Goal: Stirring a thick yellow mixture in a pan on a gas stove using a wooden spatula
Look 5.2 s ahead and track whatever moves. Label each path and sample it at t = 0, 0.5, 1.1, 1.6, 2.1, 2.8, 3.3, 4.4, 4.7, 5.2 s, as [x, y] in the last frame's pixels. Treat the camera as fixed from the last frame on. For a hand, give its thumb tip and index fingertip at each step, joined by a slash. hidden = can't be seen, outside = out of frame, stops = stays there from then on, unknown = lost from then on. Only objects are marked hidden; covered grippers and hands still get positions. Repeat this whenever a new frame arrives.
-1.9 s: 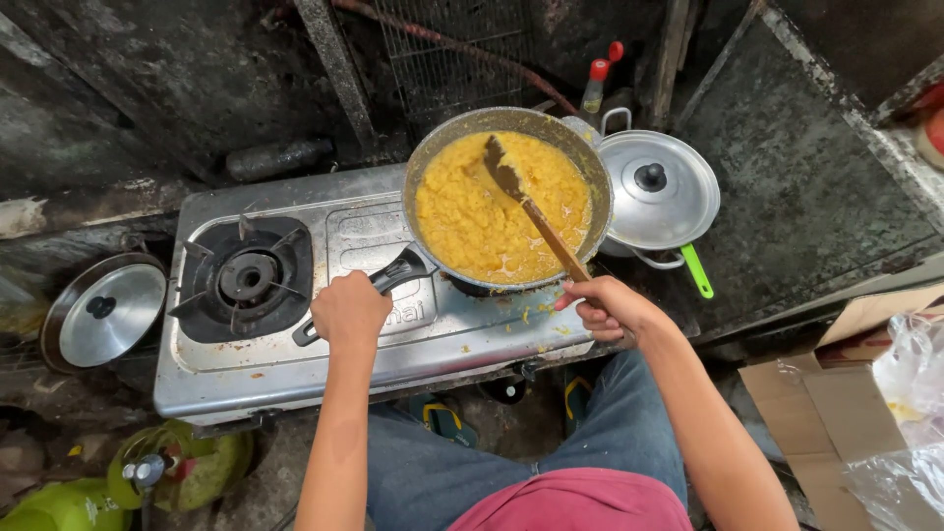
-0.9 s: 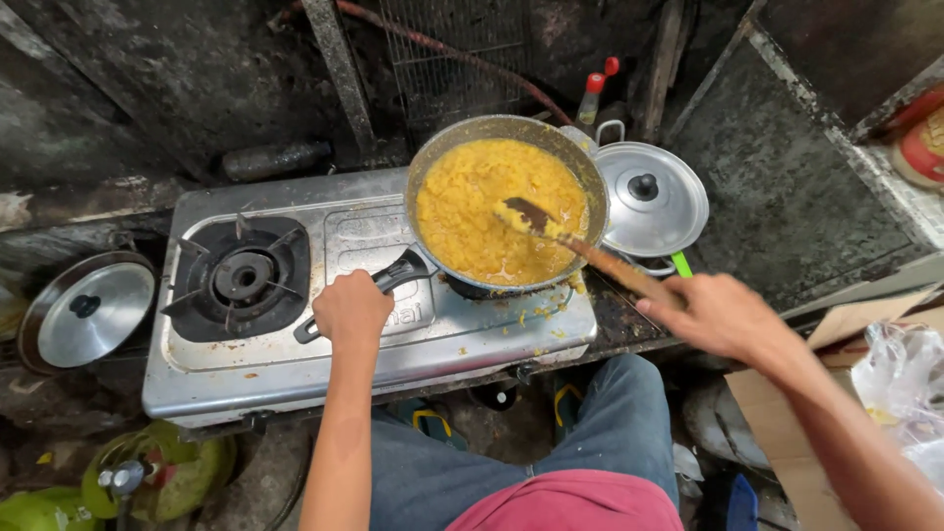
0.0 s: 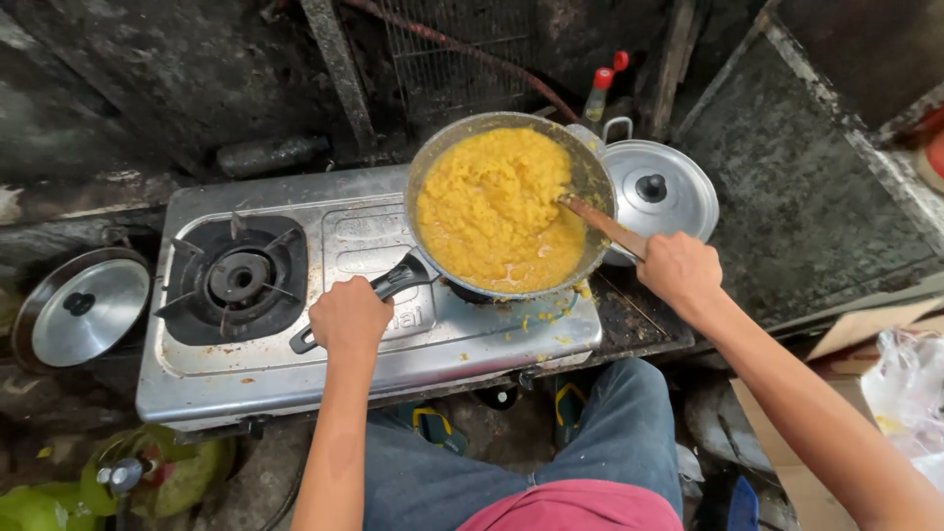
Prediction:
wooden spatula: [605, 224] [603, 218] [604, 213] [647, 227] [607, 219] [585, 233] [638, 181] [591, 226] [599, 222] [655, 188]
right hand: [637, 261]/[662, 267] [643, 263]/[665, 258] [697, 248]/[695, 254] [736, 264]/[727, 277] [655, 245]/[664, 244] [669, 255]/[670, 255] [722, 211]/[724, 212] [654, 267]/[666, 252] [681, 222]/[696, 242] [750, 203]/[745, 213]

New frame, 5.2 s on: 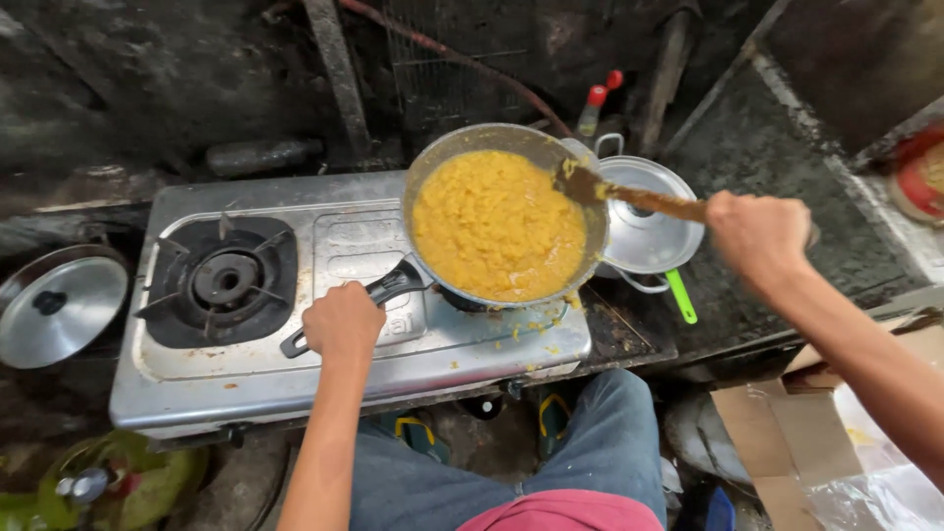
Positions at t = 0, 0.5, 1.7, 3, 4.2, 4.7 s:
wooden spatula: [649, 201] [589, 259] [665, 210] [640, 188] [531, 267] [571, 258]
right hand: [739, 217]/[734, 227] [643, 298]/[655, 295] [762, 216]/[774, 238] [720, 179]/[741, 195] [562, 333]/[581, 337] [605, 338]/[613, 354]

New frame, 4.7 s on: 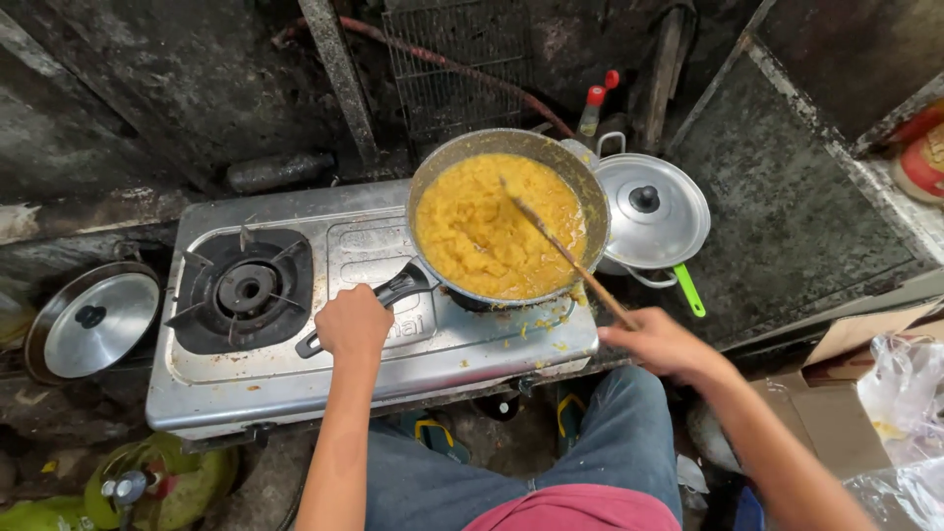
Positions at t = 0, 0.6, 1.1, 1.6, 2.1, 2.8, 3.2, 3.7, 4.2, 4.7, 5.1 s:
wooden spatula: [568, 257] [610, 287] [538, 287] [511, 266] [593, 227] [595, 282] [534, 288] [504, 264] [589, 232] [618, 216] [583, 217]
right hand: [604, 334]/[613, 349] [685, 300]/[683, 308] [581, 324]/[591, 323] [547, 331]/[569, 343] [641, 298]/[662, 302] [670, 290]/[670, 292] [576, 325]/[588, 314] [543, 325]/[550, 339] [643, 296]/[672, 315] [687, 230]/[681, 248] [639, 236]/[645, 224]

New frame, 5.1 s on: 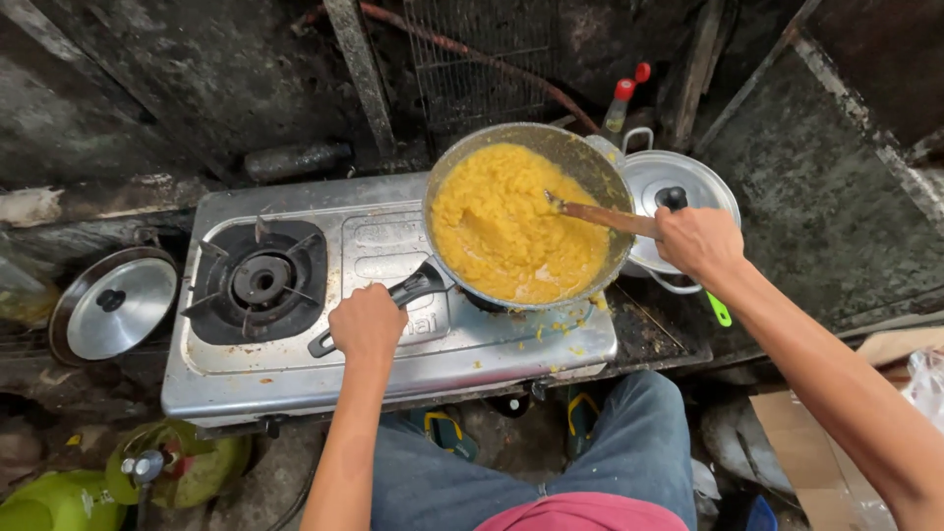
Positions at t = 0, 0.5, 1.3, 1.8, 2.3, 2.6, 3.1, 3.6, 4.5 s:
wooden spatula: [608, 218] [596, 233] [701, 229] [629, 201] [619, 217] [629, 233] [698, 218] [588, 177] [675, 180]
right hand: [666, 241]/[674, 228] [672, 250]/[673, 247] [807, 247]/[807, 260] [683, 224]/[693, 218] [675, 245]/[687, 226] [706, 246]/[719, 249] [789, 242]/[782, 259] [654, 169]/[660, 181] [748, 186]/[744, 190]

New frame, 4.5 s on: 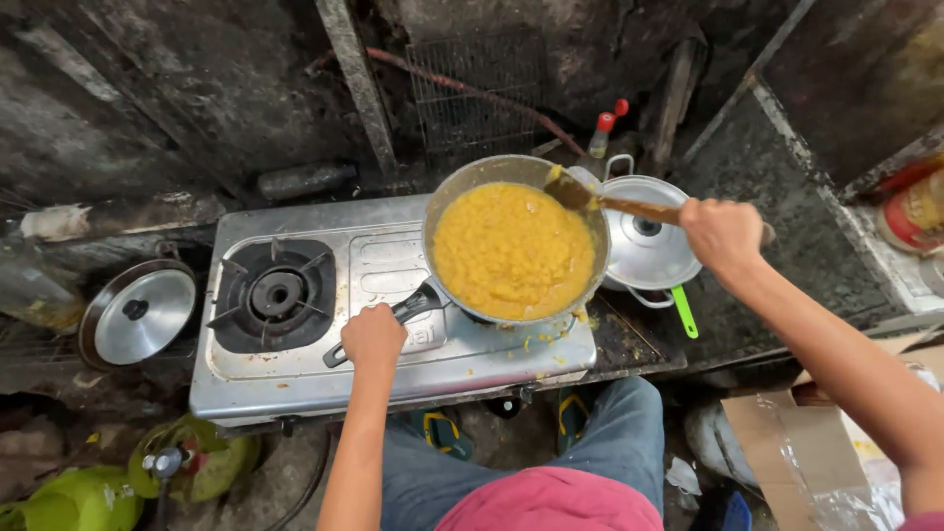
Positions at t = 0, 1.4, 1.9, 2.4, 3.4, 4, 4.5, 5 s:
wooden spatula: [642, 209] [550, 303] [553, 279] [645, 260] [592, 291] [635, 285] [655, 220] [653, 241]
right hand: [703, 217]/[700, 220] [568, 349]/[573, 353] [586, 348]/[590, 360] [720, 291]/[713, 306] [636, 327]/[645, 321] [709, 305]/[711, 313] [732, 218]/[721, 234] [715, 236]/[721, 250]

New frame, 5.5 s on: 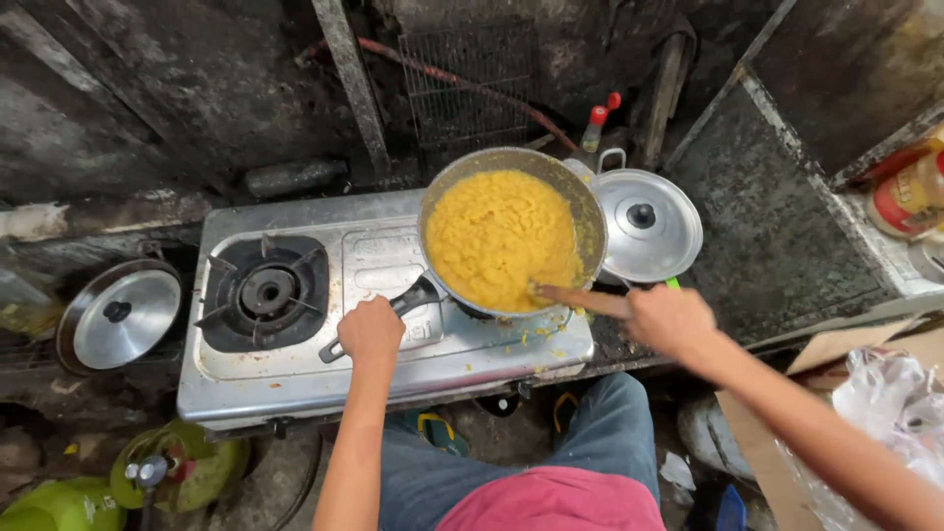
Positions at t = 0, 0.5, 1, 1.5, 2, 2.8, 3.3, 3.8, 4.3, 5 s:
wooden spatula: [584, 299] [533, 292] [563, 271] [622, 293] [540, 303] [539, 288] [620, 301] [552, 292] [548, 266] [646, 265]
right hand: [636, 319]/[644, 315] [566, 342]/[578, 349] [598, 342]/[606, 355] [702, 313]/[700, 315] [575, 339]/[583, 330] [579, 360]/[576, 353] [676, 335]/[685, 310] [575, 332]/[587, 325] [568, 342]/[563, 352] [710, 311]/[743, 327]

